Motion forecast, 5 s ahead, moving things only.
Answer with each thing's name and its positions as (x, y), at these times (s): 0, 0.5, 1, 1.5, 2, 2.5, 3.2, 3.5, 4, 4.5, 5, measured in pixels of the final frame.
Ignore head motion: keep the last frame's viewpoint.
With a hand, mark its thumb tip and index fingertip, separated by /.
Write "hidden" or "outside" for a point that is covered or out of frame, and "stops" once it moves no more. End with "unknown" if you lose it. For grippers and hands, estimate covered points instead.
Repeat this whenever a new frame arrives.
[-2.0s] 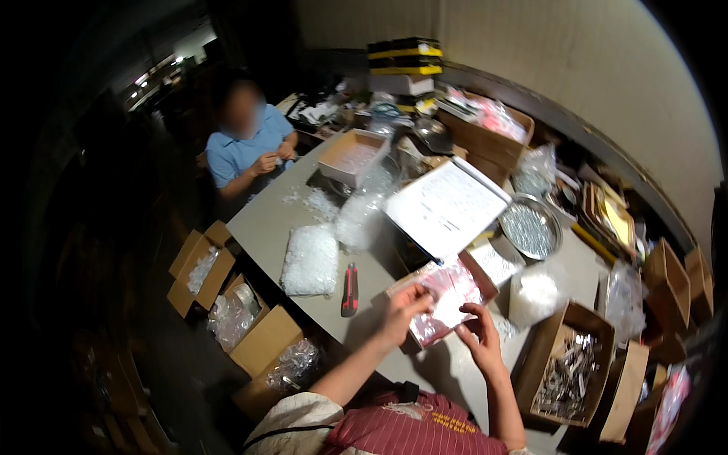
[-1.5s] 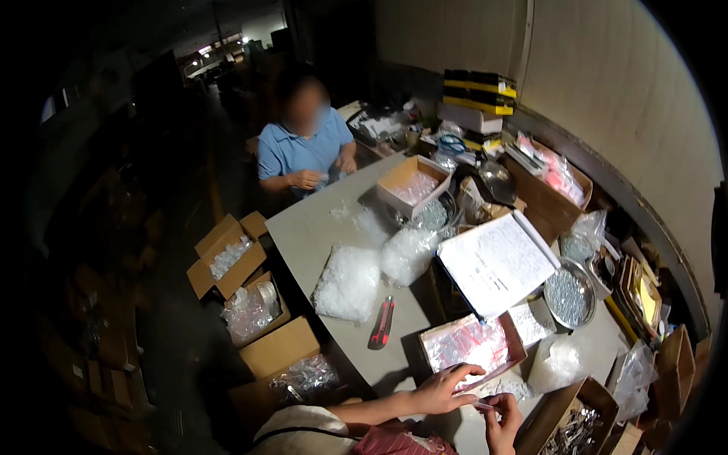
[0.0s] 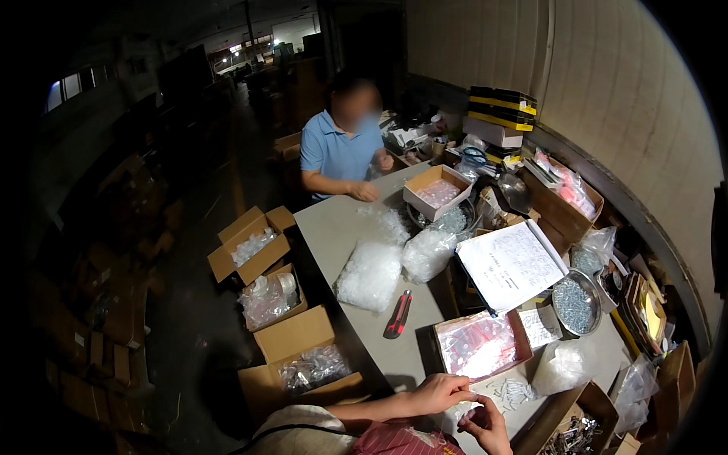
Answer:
small clear zip bag with red seal: (470, 412) (473, 401) (466, 399) (472, 393) (465, 405) (459, 415) (456, 417) (456, 419) (453, 419) (460, 413) (460, 410)
left hand: (469, 395)/(463, 392) (474, 401)/(465, 394) (470, 412)/(474, 393) (464, 397)/(477, 385) (465, 411)/(470, 402) (459, 422)/(463, 415) (459, 422)/(462, 417) (458, 424)/(462, 418) (458, 423)/(461, 416) (461, 419)/(465, 412) (461, 415)/(467, 405)
right hand: (463, 420)/(472, 397) (471, 421)/(483, 395) (472, 426)/(475, 407) (463, 421)/(466, 397) (479, 429)/(482, 413) unknown

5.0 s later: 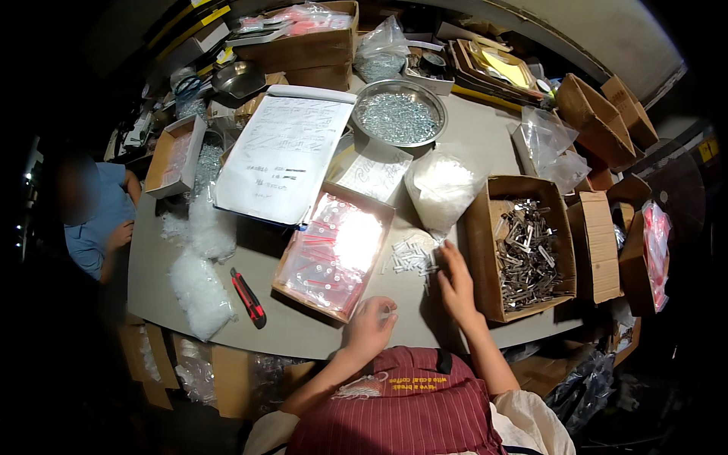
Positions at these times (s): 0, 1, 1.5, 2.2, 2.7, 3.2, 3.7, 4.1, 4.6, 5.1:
small clear zip bag with red seal: (387, 314) (190, 122) (326, 166) (242, 206) (281, 169) (240, 110) (258, 104) (274, 100) (297, 94) (216, 138)
left hand: (393, 317)/(387, 304) (199, 136)/(188, 125) (336, 194)/(334, 171) (258, 221)/(256, 204) (303, 185)/(294, 162) (256, 121)/(244, 108) (193, 113)/(189, 108) (150, 184)/(143, 180) (304, 115)/(300, 94) (240, 108)/(244, 95)

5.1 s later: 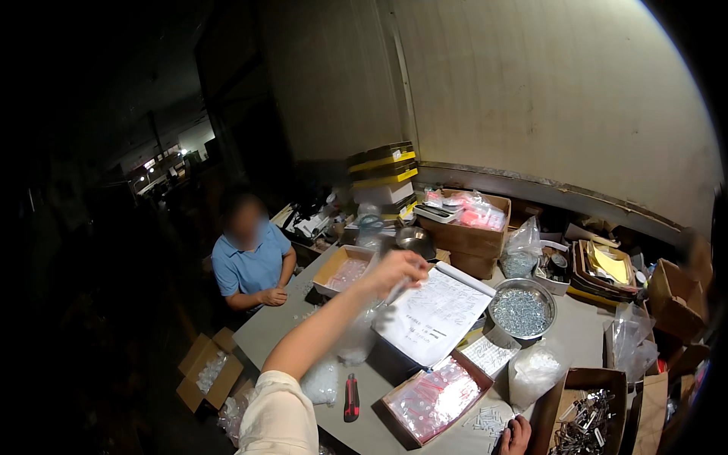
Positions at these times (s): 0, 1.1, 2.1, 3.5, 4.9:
small clear zip bag with red seal: (400, 287) hidden (453, 454) outside outside
left hand: (424, 276)/(427, 267) outside/(452, 453) outside/(453, 451) outside/(444, 452) outside
right hand: (507, 432)/(513, 422) outside (484, 441)/(508, 418) unknown

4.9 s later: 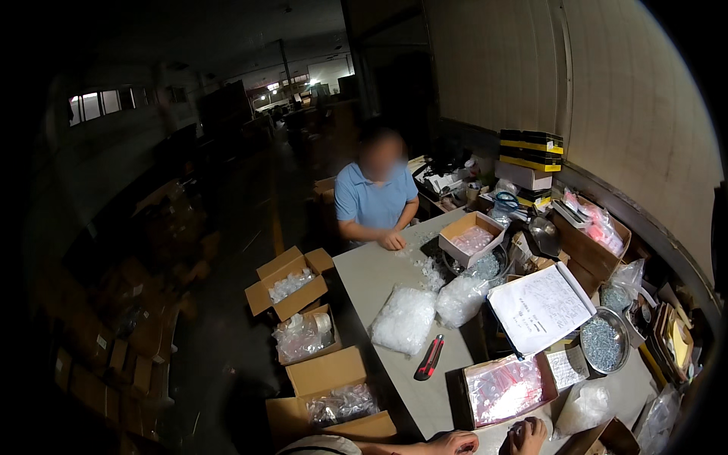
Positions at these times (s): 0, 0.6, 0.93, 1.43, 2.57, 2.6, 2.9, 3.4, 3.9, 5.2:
small clear zip bag with red seal: (466, 449) (457, 447) (456, 444) (478, 447) outside outside outside outside outside (529, 454)
left hand: (472, 452)/(472, 448) (466, 449)/(467, 446) (464, 448)/(465, 445) outside/(484, 449) outside outside outside outside outside outside
right hand: (510, 435)/(523, 421) (505, 429)/(516, 422) (528, 446)/(542, 434) (530, 449)/(535, 437) (522, 450)/(525, 448) (522, 452)/(525, 449) outside/(530, 452) (529, 452)/(532, 449) (527, 446)/(537, 439) outside

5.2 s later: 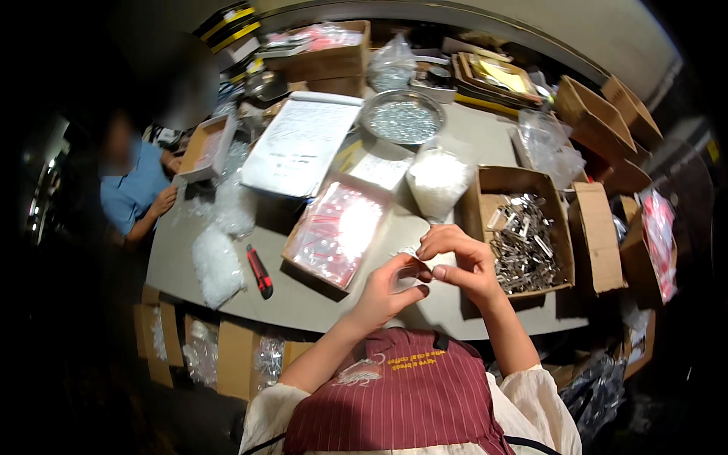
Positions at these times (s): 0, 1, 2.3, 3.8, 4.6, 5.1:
small clear zip bag with red seal: (409, 273) (370, 308) (407, 277) (393, 259) (383, 279) hidden
small shiny metal brackets: hidden (505, 200) hidden (404, 266) hidden hidden
left hand: (425, 290)/(425, 270) (382, 309)/(380, 300) (423, 282)/(423, 273) (396, 269)/(402, 253) (379, 267)/(375, 262) (369, 268)/(358, 263)
right hand: (436, 276)/(429, 262) (507, 203)/(504, 192) (410, 265)/(411, 242) (406, 238)/(408, 231) (383, 274)/(388, 267) (397, 270)/(395, 263)

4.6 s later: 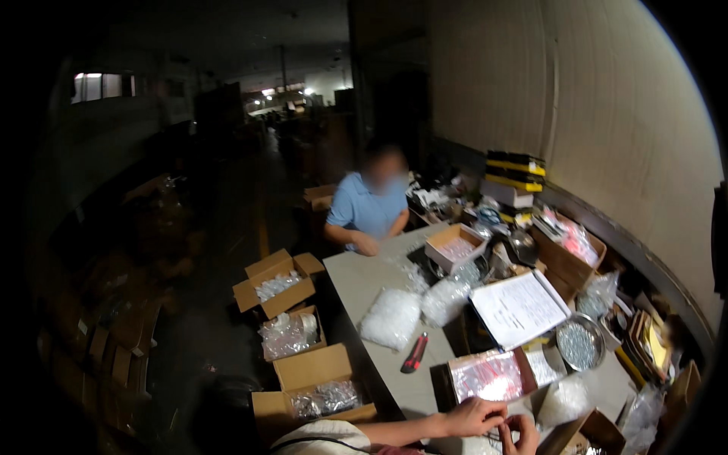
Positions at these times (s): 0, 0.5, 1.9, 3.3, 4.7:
small clear zip bag with red seal: (496, 428) hidden (427, 386) hidden hidden
left hand: (501, 420)/(500, 416) (489, 417)/(485, 409) (418, 383)/(432, 389) (388, 393)/(395, 389) (492, 404)/(500, 383)
right hand: (502, 425)/(507, 423) (490, 435)/(494, 430) outside (506, 389)/(509, 385) (490, 386)/(495, 375)

